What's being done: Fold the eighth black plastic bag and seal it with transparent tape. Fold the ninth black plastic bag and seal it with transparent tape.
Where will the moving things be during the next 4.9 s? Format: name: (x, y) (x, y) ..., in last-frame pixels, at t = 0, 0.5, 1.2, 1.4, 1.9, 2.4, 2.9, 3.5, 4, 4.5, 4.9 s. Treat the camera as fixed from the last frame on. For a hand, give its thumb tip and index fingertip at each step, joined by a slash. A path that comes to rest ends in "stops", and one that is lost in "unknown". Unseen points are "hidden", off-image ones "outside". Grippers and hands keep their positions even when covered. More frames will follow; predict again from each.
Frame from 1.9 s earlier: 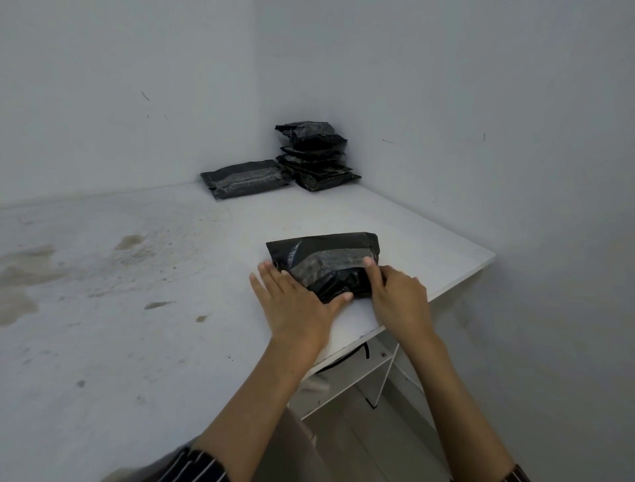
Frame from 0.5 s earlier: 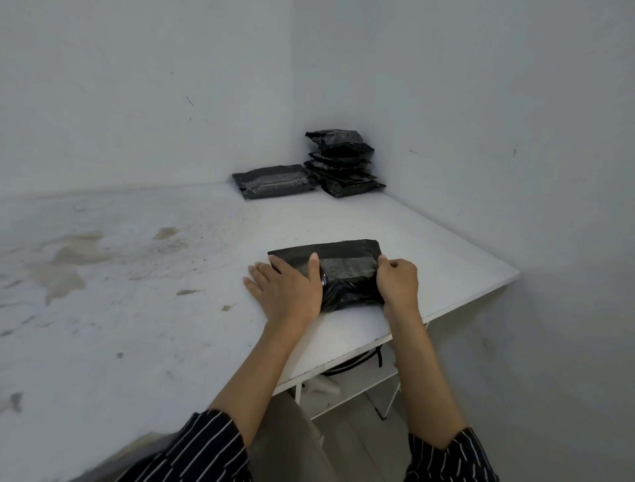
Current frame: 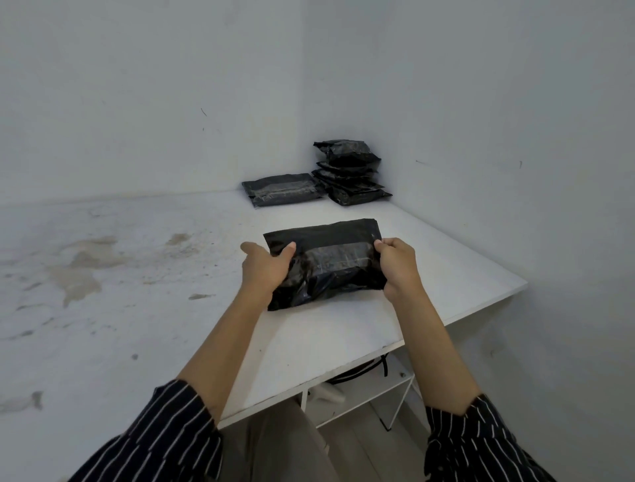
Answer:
larger black plastic bag: (325, 261) (298, 217) (284, 193) (282, 195) (280, 191) (289, 181) stops
smaller black plastic bag: hidden hidden hidden hidden hidden outside outside outside outside outside (93, 315)
left hand: (292, 242)/(255, 248) (280, 214)/(278, 214) (271, 191)/(258, 178) (272, 193)/(259, 182) (254, 182)/(246, 176) (169, 213)/(170, 215) outside outside outside outside outside
right hand: (376, 243)/(373, 245) (327, 191)/(328, 198) (302, 172)/(308, 174) (304, 173)/(307, 178) (303, 173)/(308, 174) (226, 193)/(232, 199) outside/(6, 266) outside outside outside (41, 325)/(46, 314)

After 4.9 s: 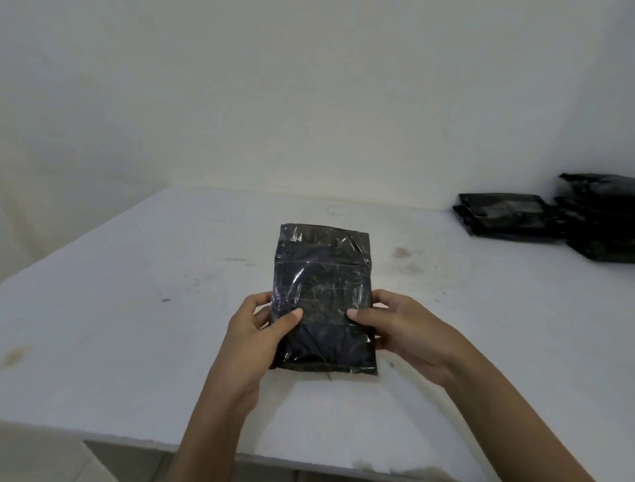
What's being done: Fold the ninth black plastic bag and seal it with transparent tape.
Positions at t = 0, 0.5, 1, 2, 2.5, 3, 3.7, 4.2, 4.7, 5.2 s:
smaller black plastic bag: (323, 298) (367, 285) (373, 296) (377, 306) (411, 332) (413, 340) (415, 364) (414, 376) stops
left hand: (303, 310)/(292, 290) (359, 309)/(356, 278) (387, 297)/(377, 260) (396, 300)/(389, 269) (404, 257)/(415, 252) (425, 261)/(426, 274) (413, 327)/(418, 310) (413, 332)/(424, 329) (409, 338)/(419, 336) (401, 335)/(405, 341)
right hand: (349, 314)/(344, 303) (394, 310)/(392, 275) (443, 261)/(461, 220) (429, 246)/(439, 256) (456, 238)/(462, 261) (479, 298)/(465, 293) (476, 339)/(468, 324) (471, 344)/(466, 334) (484, 345)/(475, 351) (489, 363)/(469, 353)

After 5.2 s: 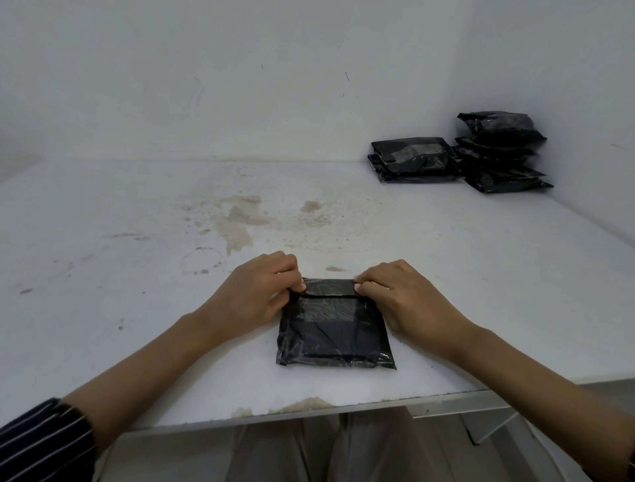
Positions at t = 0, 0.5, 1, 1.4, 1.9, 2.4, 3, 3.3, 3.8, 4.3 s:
smaller black plastic bag: (333, 324) (335, 324) (332, 324) (333, 321) (337, 315) (422, 279) (534, 291) (536, 297) stops
left hand: (291, 285)/(299, 290) (311, 322)/(299, 299) (315, 315)/(331, 280) (317, 309)/(317, 293) (327, 280)/(307, 263) (428, 232)/(417, 209) (563, 292)/(561, 266) (568, 298)/(552, 281) (561, 295)/(549, 284) (562, 295)/(551, 282)
right hand: (377, 297)/(360, 291) (367, 310)/(366, 292) (340, 311)/(340, 281) (346, 309)/(356, 303) (371, 280)/(377, 285) (466, 262)/(470, 252) (568, 268)/(570, 263) outside outside outside

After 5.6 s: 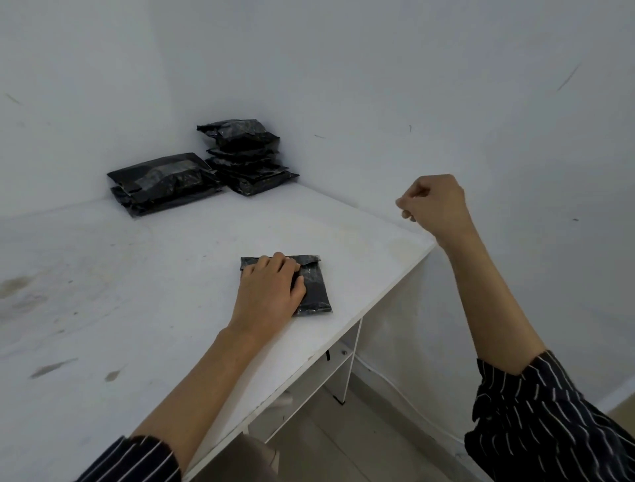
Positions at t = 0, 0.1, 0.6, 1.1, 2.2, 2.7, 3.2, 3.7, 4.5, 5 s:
smaller black plastic bag: (288, 285) (287, 286) (282, 287) (280, 290) (281, 292) (276, 291) (280, 290) (288, 297) (264, 272) (223, 256)
strip of transparent tape: (395, 206) (355, 197) (266, 227) (276, 259) (272, 271) (273, 270) (276, 268) hidden hidden hidden
left hand: (300, 274)/(294, 270) (298, 272)/(294, 262) (227, 210)/(264, 244) (256, 251)/(259, 263) (255, 257)/(248, 261) (253, 260)/(243, 254) (240, 256)/(220, 243) (288, 282)/(269, 251) (288, 313)/(254, 231) (265, 292)/(220, 226)
right hand: (401, 201)/(401, 205) (365, 201)/(367, 203) (280, 228)/(282, 229) (284, 253)/(291, 255) (289, 255)/(293, 257) (289, 253)/(295, 223) (303, 254)/(311, 261) (287, 261)/(302, 258) (293, 241)/(287, 235) (244, 237)/(253, 211)

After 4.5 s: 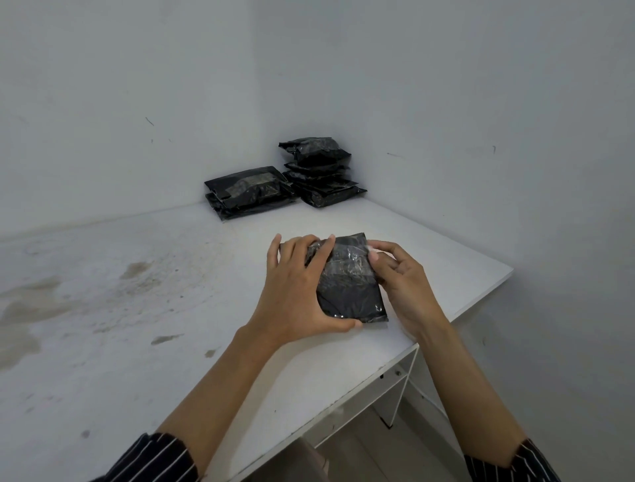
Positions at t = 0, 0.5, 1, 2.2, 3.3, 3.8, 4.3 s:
smaller black plastic bag: (339, 280) (304, 261) (308, 253) (285, 277) (268, 218) (259, 166) (251, 174)
left hand: (362, 321)/(333, 240) (341, 298)/(303, 233) (303, 234)/(248, 190) (274, 230)/(263, 252) (252, 219)/(229, 208) (253, 180)/(232, 165) (254, 184)/(235, 173)
right hand: (368, 253)/(362, 247) (326, 245)/(333, 222) (346, 227)/(323, 229) (287, 231)/(299, 248) (289, 212)/(292, 200) (279, 168)/(283, 161) (272, 171)/(272, 167)

